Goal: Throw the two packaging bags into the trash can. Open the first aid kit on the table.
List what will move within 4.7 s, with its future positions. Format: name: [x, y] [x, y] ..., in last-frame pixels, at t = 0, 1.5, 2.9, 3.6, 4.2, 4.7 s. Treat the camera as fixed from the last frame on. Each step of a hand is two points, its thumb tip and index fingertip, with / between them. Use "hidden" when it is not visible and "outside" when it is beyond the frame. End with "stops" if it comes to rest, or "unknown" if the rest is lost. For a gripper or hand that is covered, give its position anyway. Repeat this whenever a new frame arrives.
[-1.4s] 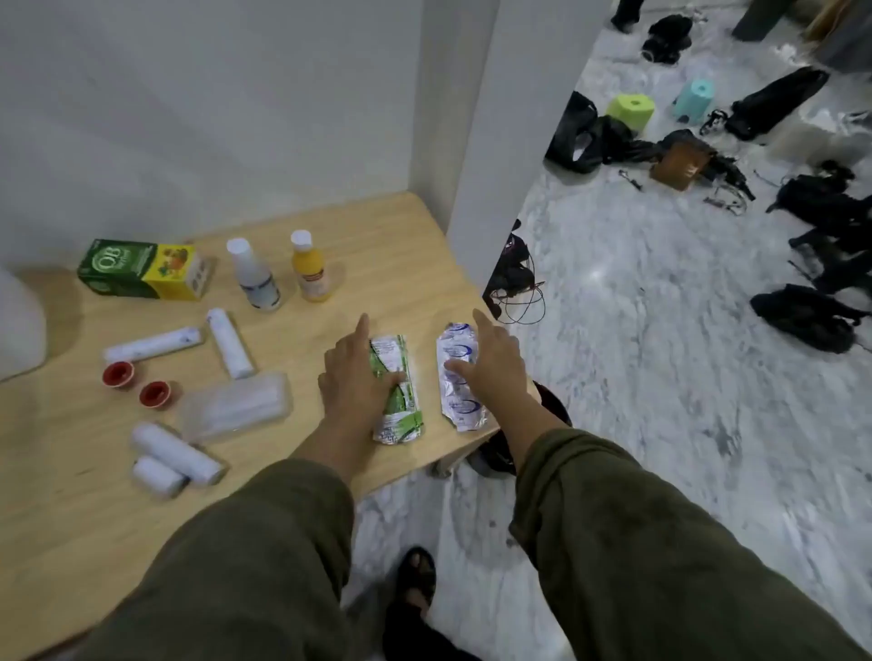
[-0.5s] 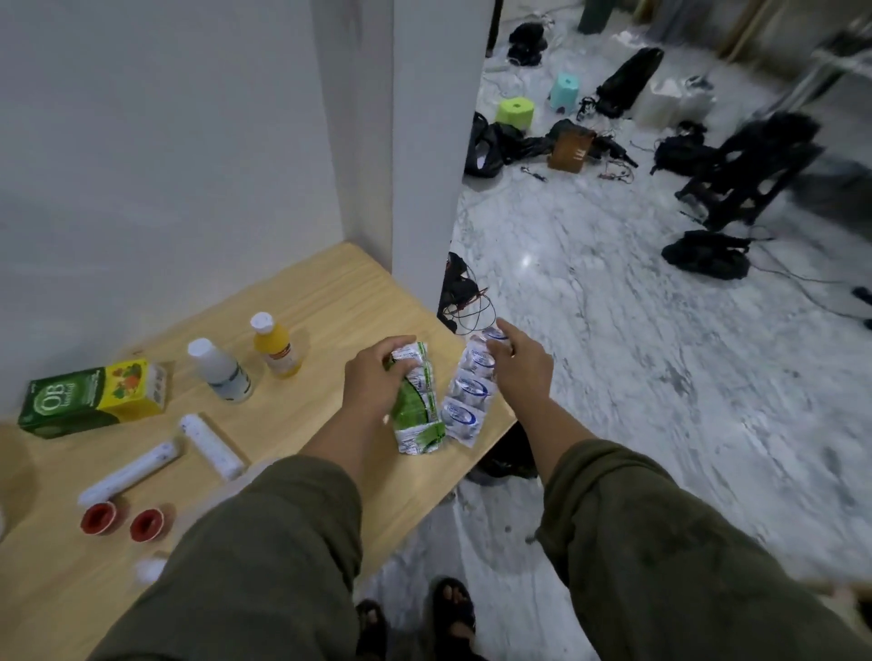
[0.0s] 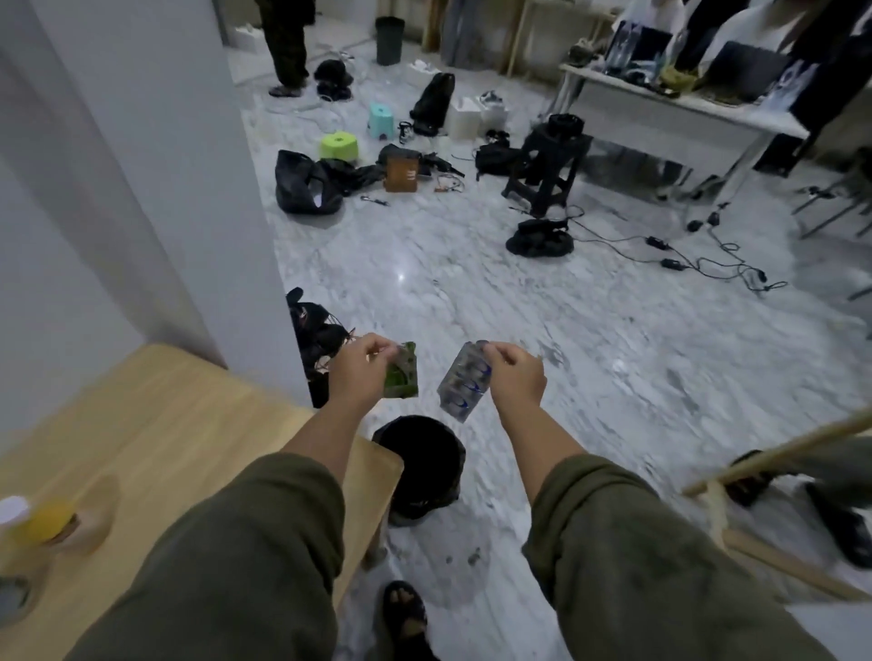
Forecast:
green and white packet: [401, 372] [421, 470] hidden hidden hidden hidden
silver and blue packet: [465, 380] [421, 453] hidden hidden hidden hidden
left hand: [395, 347]/[400, 352] [396, 368]/[365, 328] unknown
right hand: [489, 345]/[482, 351] [431, 356]/[456, 347] outside outside unknown

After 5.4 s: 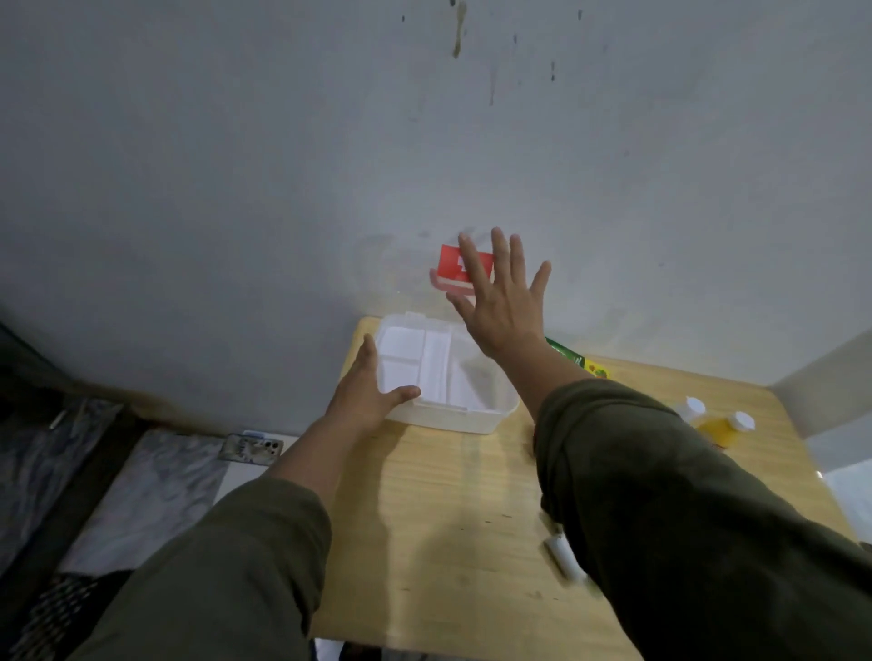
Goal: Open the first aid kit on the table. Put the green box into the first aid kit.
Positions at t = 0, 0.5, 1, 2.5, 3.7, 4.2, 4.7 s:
green and yellow box: [572, 358] [572, 358] [572, 358] [572, 358] [488, 357] [470, 358] [459, 358]
left hand: [419, 386]/[366, 329] [419, 386]/[367, 332] [437, 382]/[371, 322] [484, 412]/[419, 337] [470, 404]/[424, 317] stops
right hand: [452, 288]/[468, 232] [446, 294]/[469, 225] [497, 299]/[512, 239] [561, 366]/[604, 304] [498, 375]/[516, 290] [474, 379]/[482, 304] [458, 360]/[480, 301]

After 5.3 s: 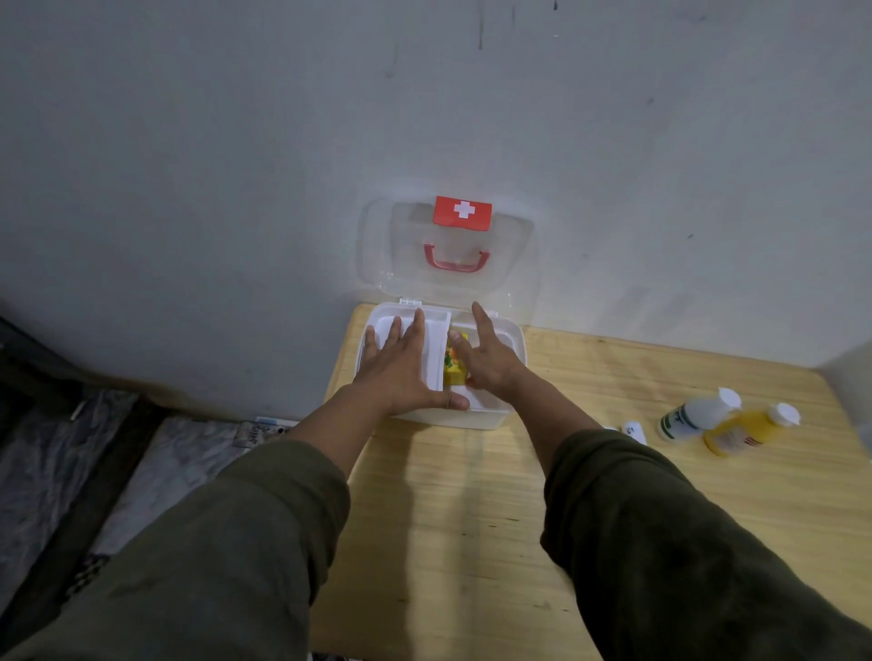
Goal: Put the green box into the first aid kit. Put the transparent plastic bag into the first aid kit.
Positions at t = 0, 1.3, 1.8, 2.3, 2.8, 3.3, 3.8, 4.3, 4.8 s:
transparent plastic bag: [611, 515] [611, 515] [612, 500] [609, 486] [604, 375] [491, 358] [479, 376] [475, 378] hidden
left hand: [468, 398]/[421, 306] [508, 431]/[453, 356] [506, 441]/[453, 359] [506, 446]/[450, 359] [489, 425]/[436, 337] [443, 424]/[414, 319] stops
right hand: [443, 328]/[471, 300] [590, 483]/[619, 421] [630, 555]/[650, 474] [628, 561]/[661, 472] [619, 412]/[713, 327] [466, 390]/[499, 332] [435, 398]/[458, 344] [421, 381]/[448, 331] [405, 384]/[447, 328]

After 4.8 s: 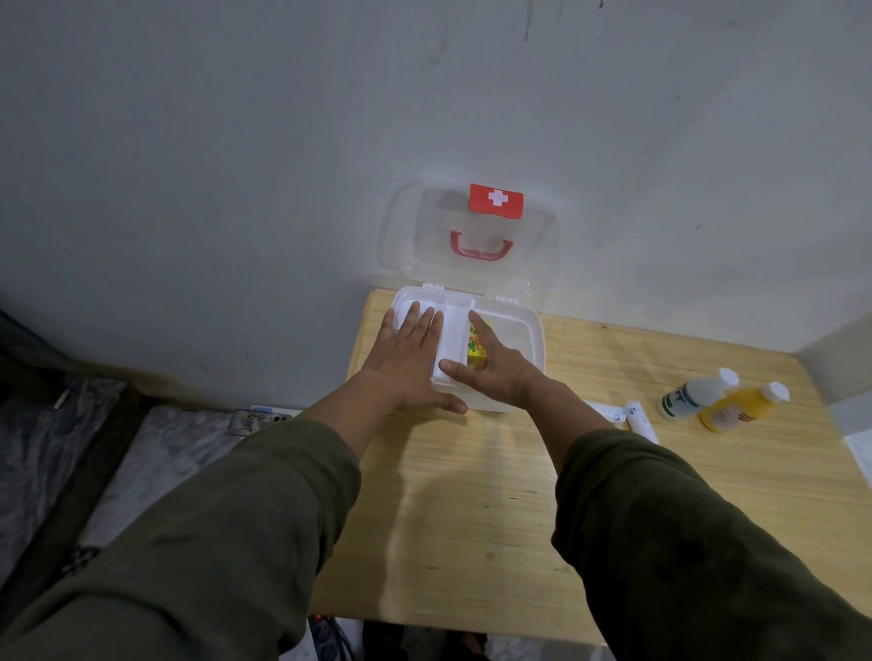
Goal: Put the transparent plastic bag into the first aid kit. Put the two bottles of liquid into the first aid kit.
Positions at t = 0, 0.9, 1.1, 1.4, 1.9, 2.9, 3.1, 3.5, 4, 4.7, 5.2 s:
clear bottle with white cap: [696, 395] [696, 395] [696, 395] [696, 395] [696, 395] [685, 391] [661, 366] [580, 291] [511, 300] [511, 321] [509, 323]
yellow bottle with white cap: [741, 408] [741, 408] [741, 408] [741, 408] [741, 408] [722, 397] [700, 375] [617, 306] [530, 324] [514, 349] [513, 349]
left hand: [468, 402]/[438, 308] [485, 386]/[456, 293] [549, 372]/[525, 273] [657, 403]/[647, 312] [716, 408]/[733, 370] [698, 365]/[707, 354] [672, 340]/[682, 328] [589, 259]/[601, 245] [519, 272]/[529, 258] [516, 306]/[529, 299] [513, 311]/[524, 302]
right hand: [434, 363]/[469, 311] [485, 317]/[511, 272] [570, 304]/[597, 257] [709, 371]/[747, 323] [771, 418]/[786, 386] [744, 381]/[747, 368] [726, 355]/[731, 342] [647, 280]/[656, 267] [538, 300]/[550, 287] [519, 339]/[534, 301] [520, 336]/[531, 302]

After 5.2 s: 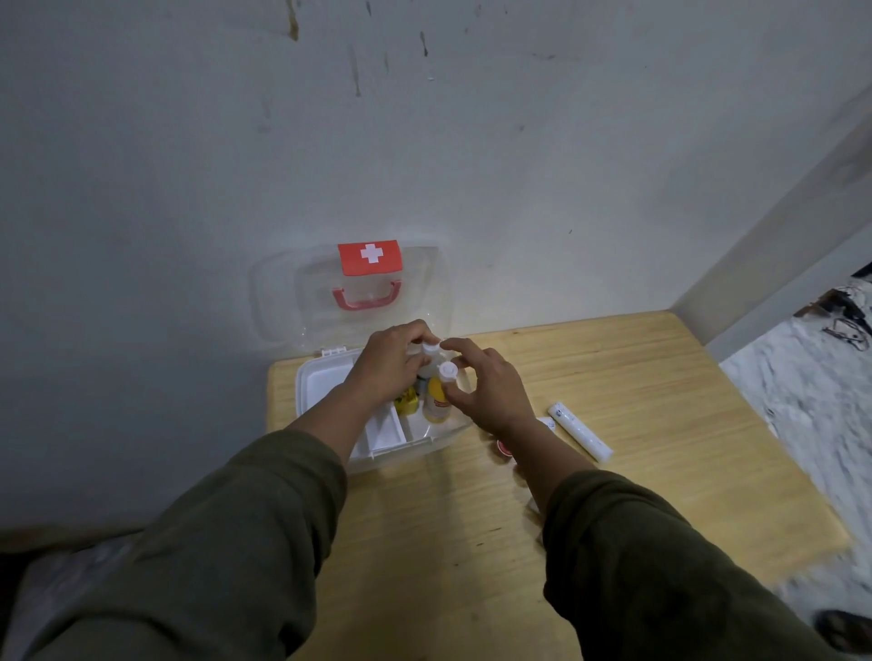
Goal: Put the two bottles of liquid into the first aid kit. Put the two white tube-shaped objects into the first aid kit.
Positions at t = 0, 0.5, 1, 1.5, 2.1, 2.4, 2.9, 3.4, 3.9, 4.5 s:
white tube-shaped roll: [545, 424] [545, 424] [545, 424] [545, 424] [544, 427] [561, 415] [551, 371] [434, 402] [439, 416] [443, 420]
white tube-shaped roll: [580, 431] [580, 431] [580, 431] [580, 431] [582, 431] [595, 415] [572, 375] [483, 386] [462, 402] [462, 414]
left hand: [427, 355]/[436, 343] [436, 337]/[440, 314] [532, 336]/[524, 318] [524, 400]/[486, 395] [520, 412]/[495, 406] [536, 396]/[528, 386] [536, 352]/[533, 337] [426, 378]/[421, 367] [431, 409]/[433, 404] [436, 418]/[442, 415]
right hand: [442, 381]/[442, 342] [455, 375]/[468, 334] [548, 377]/[552, 339] [585, 416]/[570, 383] [574, 420]/[559, 400] [584, 399]/[573, 380] [571, 356]/[571, 333] [488, 369]/[498, 346] [464, 394]/[473, 377] [472, 407]/[469, 401]

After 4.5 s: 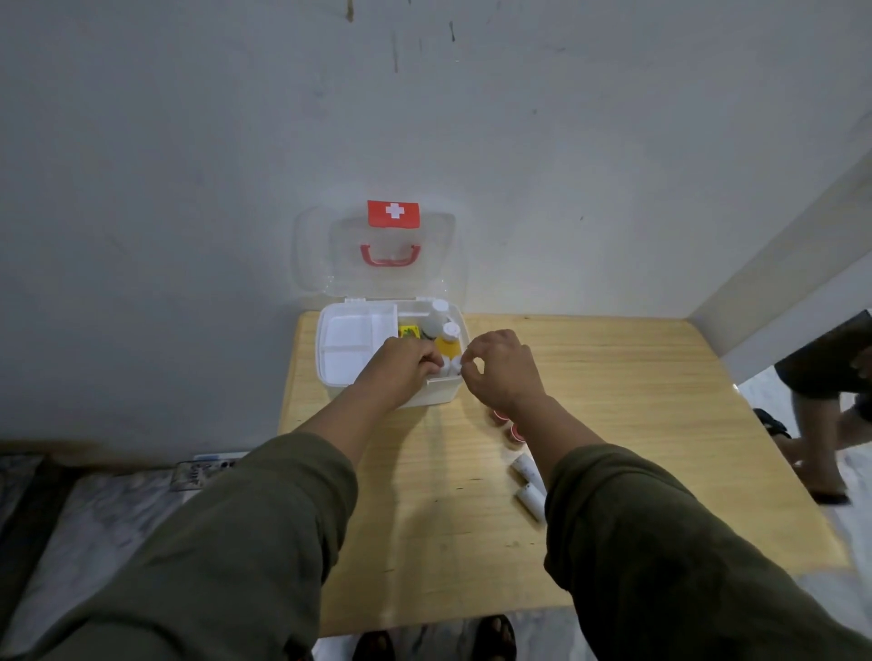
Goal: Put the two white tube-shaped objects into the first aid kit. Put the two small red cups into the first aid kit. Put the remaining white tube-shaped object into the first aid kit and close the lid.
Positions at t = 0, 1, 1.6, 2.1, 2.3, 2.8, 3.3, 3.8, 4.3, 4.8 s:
small red cup: [499, 416] [499, 416] [502, 412] [547, 368] [554, 328] [376, 293] [329, 319] [335, 320] stops
small red cup: [516, 433] [516, 433] [521, 430] [584, 377] [599, 337] [435, 301] [353, 326] stops
left hand: [433, 364]/[440, 365] [508, 418]/[510, 381] [508, 427]/[506, 398] [554, 383]/[551, 356] [562, 344]/[558, 314] [384, 311]/[377, 279] [336, 338]/[335, 305] [335, 328]/[335, 302] [340, 320]/[334, 292] [462, 376]/[450, 338]
right hand: [466, 359]/[466, 357] [536, 441]/[543, 412] [519, 440]/[521, 419] [581, 388]/[585, 367] [594, 349]/[600, 327] [431, 313]/[438, 290] [349, 333]/[359, 312] [349, 334]/[359, 314] [366, 320]/[377, 290] [499, 387]/[508, 340]

